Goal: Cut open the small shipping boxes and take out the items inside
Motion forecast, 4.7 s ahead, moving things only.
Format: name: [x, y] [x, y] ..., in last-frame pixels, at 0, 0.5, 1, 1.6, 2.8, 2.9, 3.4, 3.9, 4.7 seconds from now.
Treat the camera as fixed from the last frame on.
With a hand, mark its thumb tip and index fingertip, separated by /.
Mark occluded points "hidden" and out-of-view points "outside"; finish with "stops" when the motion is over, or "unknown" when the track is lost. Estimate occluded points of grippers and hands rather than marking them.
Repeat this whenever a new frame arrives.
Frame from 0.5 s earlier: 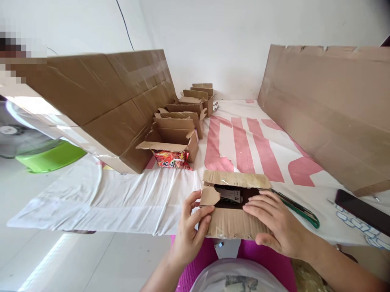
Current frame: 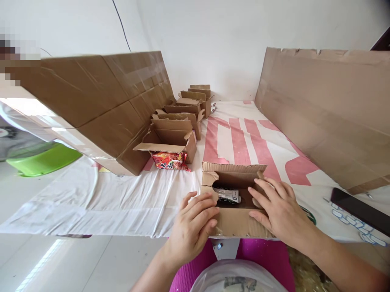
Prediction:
small open cardboard shipping box: [236, 202] [238, 203] [236, 203] [233, 194] [233, 189] [233, 190] [229, 190] [228, 190] [155, 182]
small green and white packet: [227, 195] [227, 195] [227, 195] [227, 195] [219, 193] [219, 193] [263, 157] [274, 203] [255, 197]
left hand: [213, 218]/[221, 211] [222, 204]/[215, 191] [201, 196]/[195, 188] [202, 210]/[201, 179] [215, 219]/[205, 179] [215, 219]/[205, 179] [209, 221]/[194, 183] [211, 222]/[198, 186] [150, 221]/[132, 220]
right hand: [251, 207]/[250, 190] [261, 204]/[267, 193] [272, 195]/[265, 190] [259, 217]/[257, 174] [234, 204]/[227, 190] [234, 203]/[227, 189] [279, 164]/[276, 148] [266, 201]/[271, 198] [256, 208]/[262, 195]

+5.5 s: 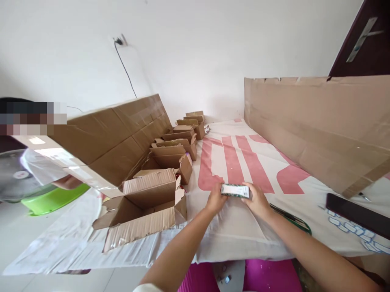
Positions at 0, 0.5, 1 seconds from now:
small green and white packet: [235, 191] [228, 166] [229, 167]
left hand: [227, 196]/[225, 183] [223, 171]/[218, 164] [227, 172]/[221, 163]
right hand: [244, 198]/[242, 184] [234, 171]/[236, 162] [231, 174]/[235, 163]

